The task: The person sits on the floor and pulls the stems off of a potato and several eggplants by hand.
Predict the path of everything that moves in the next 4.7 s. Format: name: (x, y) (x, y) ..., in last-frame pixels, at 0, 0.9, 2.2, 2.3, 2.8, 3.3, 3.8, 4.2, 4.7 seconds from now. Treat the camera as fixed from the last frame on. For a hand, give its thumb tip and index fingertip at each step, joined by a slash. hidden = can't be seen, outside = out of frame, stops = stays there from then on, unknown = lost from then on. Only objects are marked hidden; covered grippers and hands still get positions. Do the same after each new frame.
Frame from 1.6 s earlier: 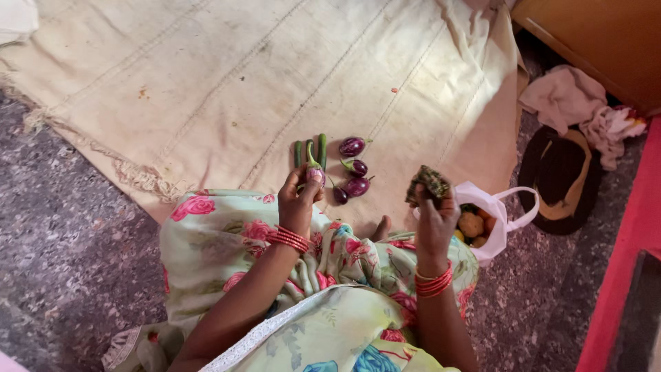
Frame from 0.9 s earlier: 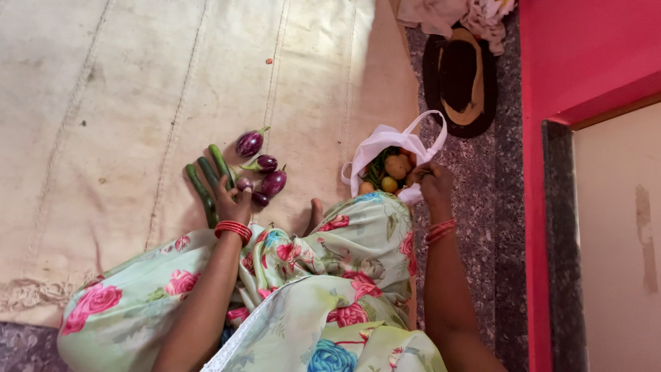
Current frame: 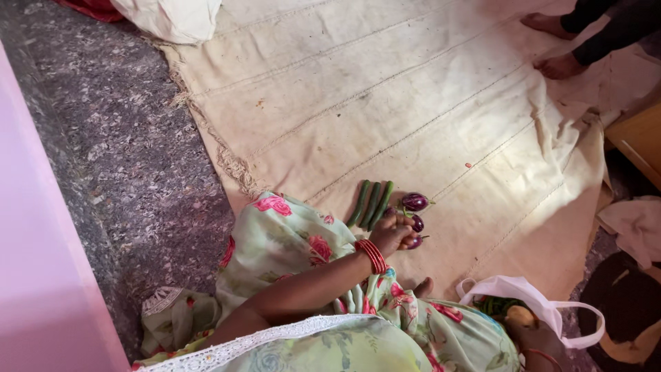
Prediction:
small purple eggplant: (390, 214) (409, 215) stops
brown potato: (519, 316) (417, 250) (431, 255) (432, 255) (437, 238) (439, 242) (439, 238) (439, 238) (441, 243)
dark green patterned cloth scrap: hidden (427, 286) (437, 254) (437, 254) (419, 259) (428, 259) (420, 261) (420, 261) (434, 259)
left hand: (409, 228)/(411, 224) (417, 240)/(423, 240) (401, 240)/(421, 237) (404, 237)/(422, 240) (399, 225)/(417, 227) (402, 228)/(421, 228) (398, 223)/(415, 226) (398, 223)/(415, 225) (401, 226)/(422, 231)
right hand: (508, 316)/(531, 315) (436, 259)/(421, 253) (445, 267)/(436, 240) (445, 268)/(436, 239) (431, 272)/(425, 249) (438, 269)/(431, 246) (430, 272)/(424, 250) (430, 272)/(423, 250) (443, 271)/(435, 245)

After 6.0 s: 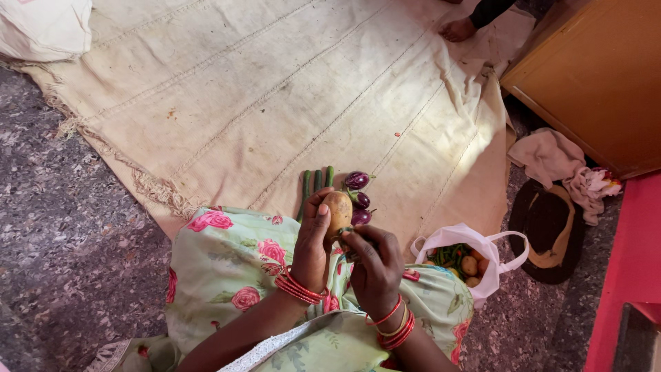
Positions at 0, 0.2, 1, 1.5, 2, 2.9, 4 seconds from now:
brown potato: (337, 213) (339, 215) (341, 220) (335, 213) (347, 224) (338, 217) (338, 218)
dark green patterned cloth scrap: (348, 242) (352, 235) (351, 234) (347, 237) (366, 229) (353, 238) (355, 239)
left hand: (320, 206)/(334, 191) (321, 208)/(335, 193) (321, 209)/(338, 195) (329, 209)/(338, 194) (333, 213)/(349, 202) (319, 208)/(337, 192) (315, 207)/(338, 194)
right hand: (362, 251)/(348, 231) (369, 240)/(356, 224) (361, 239)/(353, 226) (360, 243)/(351, 227) (376, 236)/(365, 216) (360, 242)/(354, 228) (359, 240)/(355, 226)

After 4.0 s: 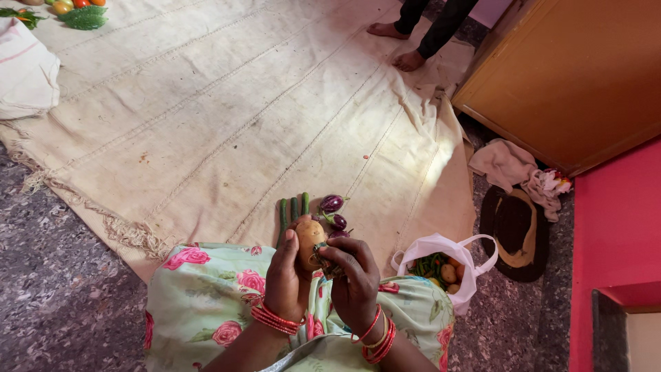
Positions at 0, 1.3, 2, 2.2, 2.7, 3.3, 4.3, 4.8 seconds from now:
dark green patterned cloth scrap: (326, 259) (328, 252) (329, 251) (329, 249) (332, 245) (320, 248) (314, 264) (331, 245)
right hand: (330, 260)/(325, 247) (341, 258)/(328, 245) (345, 256)/(332, 239) (345, 252)/(332, 237) (348, 245)/(332, 232) (334, 253)/(323, 243) (326, 271)/(314, 259) (340, 245)/(331, 234)

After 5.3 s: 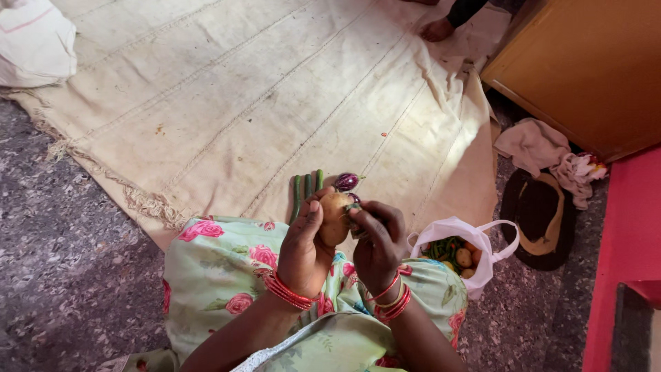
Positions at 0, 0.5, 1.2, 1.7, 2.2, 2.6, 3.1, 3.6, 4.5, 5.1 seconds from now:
brown potato: (335, 217) (335, 211) (342, 204) (335, 202) (335, 203) (336, 212) (330, 208) (328, 211) (330, 202) (327, 205)
dark green patterned cloth scrap: (355, 219) (351, 224) (363, 203) (346, 224) (350, 218) (352, 214) (335, 232) stops
left hand: (311, 204)/(328, 188) (320, 201)/(331, 181) (325, 194)/(343, 181) (313, 191)/(326, 175) (322, 197)/(330, 180) (328, 202)/(338, 186) (316, 201)/(326, 184) (315, 198)/(330, 179) (309, 195)/(321, 182) (310, 198)/(324, 184)
right hand: (368, 220)/(356, 209) (364, 228)/(350, 213) (374, 206)/(365, 193) (361, 226)/(348, 214) (363, 222)/(350, 208) (363, 216)/(352, 203) (350, 235)/(337, 223) (350, 235)/(337, 222) (353, 236)/(339, 223) (346, 238)/(331, 228)

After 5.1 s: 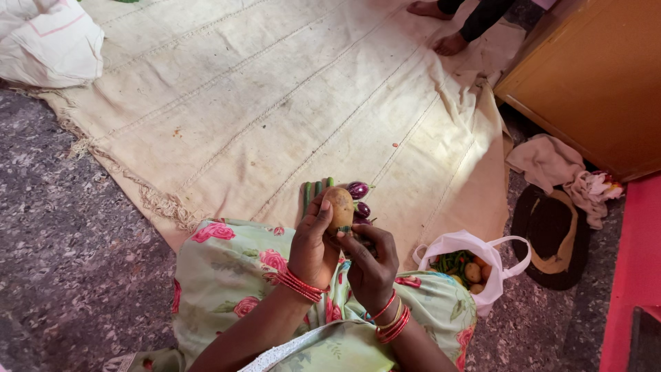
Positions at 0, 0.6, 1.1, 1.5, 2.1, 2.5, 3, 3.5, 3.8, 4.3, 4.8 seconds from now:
brown potato: (338, 210) (339, 211) (343, 220) (342, 215) (347, 224) (347, 226) (346, 226) (341, 216) (351, 231) (345, 227) (341, 224)
dark green patterned cloth scrap: (346, 236) (348, 239) (361, 228) (357, 235) (362, 232) (362, 234) (363, 234) (349, 245) (363, 224) (354, 240) (344, 247)
left hand: (322, 203)/(336, 190) (324, 204)/(340, 189) (320, 205)/(340, 190) (336, 208)/(348, 191) (339, 216)/(346, 198) (337, 219)/(346, 200) (334, 223)/(341, 200) (324, 207)/(338, 193) (338, 215)/(346, 201) (334, 217)/(340, 205) (327, 218)/(333, 205)
right hand: (356, 243)/(342, 233) (356, 246)/(341, 235) (371, 233)/(357, 219) (362, 237)/(351, 225) (372, 239)/(359, 221) (372, 239)/(359, 222) (372, 243)/(357, 223) (356, 257)/(339, 240) (374, 231)/(358, 210) (364, 249)/(348, 231) (356, 255)/(338, 237)

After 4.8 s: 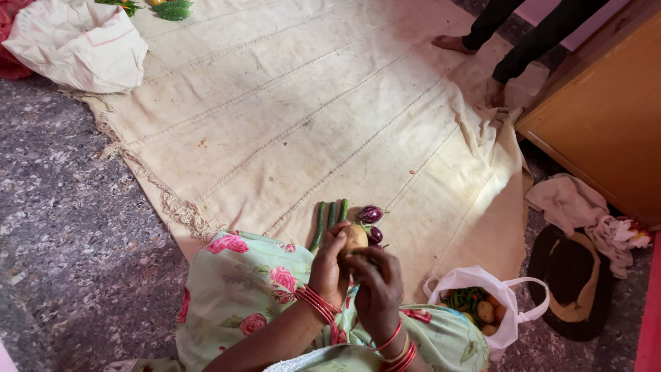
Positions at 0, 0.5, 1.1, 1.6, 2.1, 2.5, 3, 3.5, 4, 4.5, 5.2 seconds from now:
brown potato: (353, 243) (352, 244) (359, 257) (359, 252) (360, 247) (354, 241) (355, 244) (362, 248) (362, 251) (362, 251) (356, 248)
dark green patterned cloth scrap: (355, 267) (354, 267) (369, 260) (366, 264) (364, 266) (360, 264) (361, 265) (366, 270) (368, 271) (368, 271) (359, 277)
left hand: (340, 235)/(347, 224) (339, 237)/(346, 226) (350, 243)/(357, 231) (348, 242)/(355, 230) (346, 238)/(357, 225) (343, 232)/(354, 223) (343, 235)/(356, 227) (353, 237)/(362, 230) (354, 240)/(362, 232) (352, 240)/(361, 230) (343, 238)/(354, 231)
right hand: (367, 275)/(350, 256) (365, 276)/(349, 258) (379, 271)/(365, 248) (373, 274)/(361, 253) (372, 279)/(358, 258) (367, 274)/(356, 257) (367, 276)/(358, 261) (375, 280)/(364, 259) (377, 284)/(366, 261) (376, 284)/(365, 261) (364, 288)/(354, 269)

